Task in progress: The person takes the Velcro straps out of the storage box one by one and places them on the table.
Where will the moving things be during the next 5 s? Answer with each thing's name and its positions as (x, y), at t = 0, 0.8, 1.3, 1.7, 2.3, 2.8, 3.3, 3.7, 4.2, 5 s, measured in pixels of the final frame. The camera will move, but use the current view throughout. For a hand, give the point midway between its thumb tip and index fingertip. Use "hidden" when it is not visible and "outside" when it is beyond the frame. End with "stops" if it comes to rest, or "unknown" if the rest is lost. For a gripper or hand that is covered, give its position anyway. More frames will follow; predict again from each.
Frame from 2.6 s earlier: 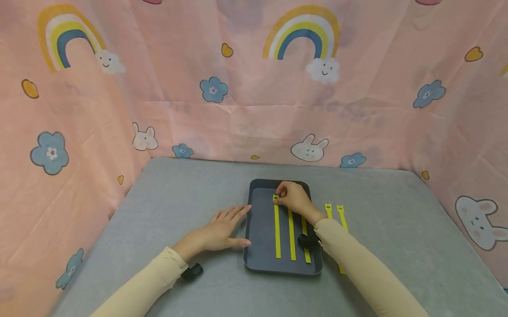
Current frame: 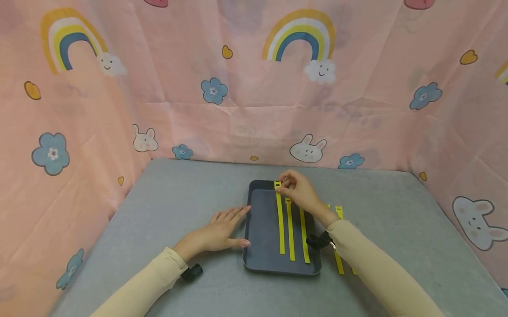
yellow Velcro strap: (281, 218) (284, 204) (290, 193) (307, 190) (342, 199) (367, 214) (377, 232) (375, 237) (370, 239) (364, 242)
right hand: (284, 185) (290, 174) (300, 163) (320, 158) (359, 164) (380, 181) (386, 198) (382, 203) (375, 204) (363, 204)

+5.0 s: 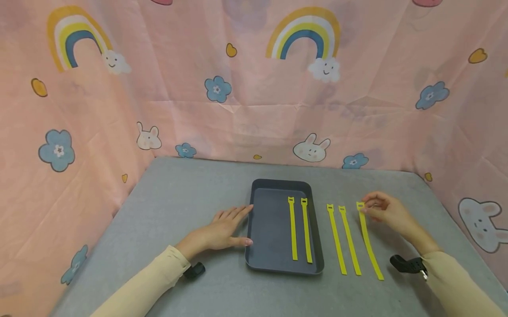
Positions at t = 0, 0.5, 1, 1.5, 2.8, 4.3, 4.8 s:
yellow Velcro strap: (367, 242) (363, 239) (363, 239) (362, 239) (361, 232) stops
right hand: (367, 204) (363, 203) (360, 207) (359, 208) (356, 197) (298, 190) (293, 199)

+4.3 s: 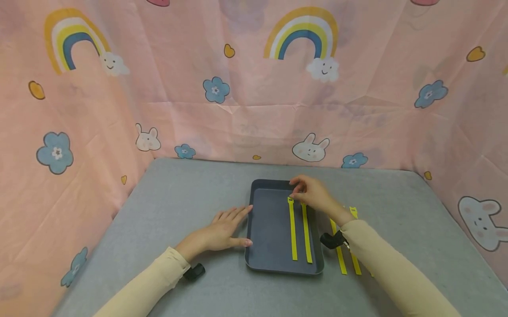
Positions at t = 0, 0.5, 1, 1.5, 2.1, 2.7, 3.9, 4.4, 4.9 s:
yellow Velcro strap: (293, 229) (293, 229) (292, 229) (289, 230) (286, 228) stops
right hand: (297, 190) (292, 199) (288, 203) (284, 203) (280, 200) stops

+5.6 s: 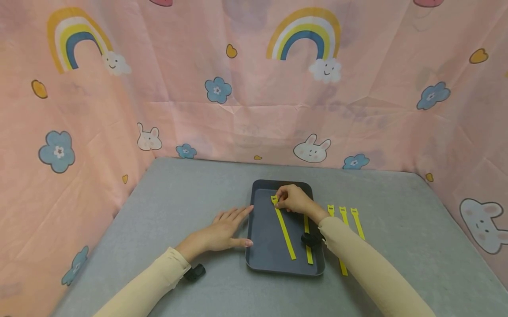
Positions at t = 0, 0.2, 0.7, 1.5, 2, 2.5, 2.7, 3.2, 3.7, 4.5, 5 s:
yellow Velcro strap: (283, 227) (283, 226) (281, 222) (286, 202) (297, 195) (322, 192) (334, 194) (364, 204) (389, 220) (393, 240) (384, 242)
right hand: (283, 203) (283, 201) (284, 196) (294, 174) (308, 163) (333, 158) (346, 161) (374, 170) (394, 184) (392, 202) (384, 205)

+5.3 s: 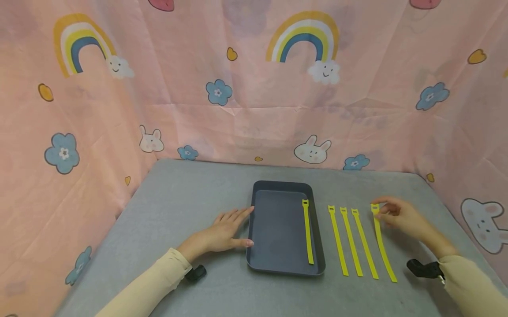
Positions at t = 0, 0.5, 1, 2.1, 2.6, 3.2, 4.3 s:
right hand: (377, 207) (374, 210) (372, 211) (374, 205) (361, 196) (337, 192) (300, 204)

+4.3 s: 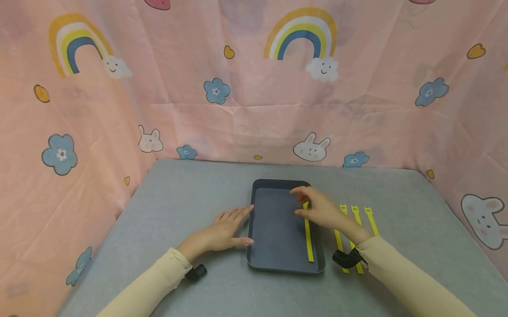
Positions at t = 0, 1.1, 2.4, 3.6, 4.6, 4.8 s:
yellow Velcro strap: (308, 230) (308, 234) (285, 225) stops
right hand: (299, 202) (289, 208) (274, 202) (289, 191) stops

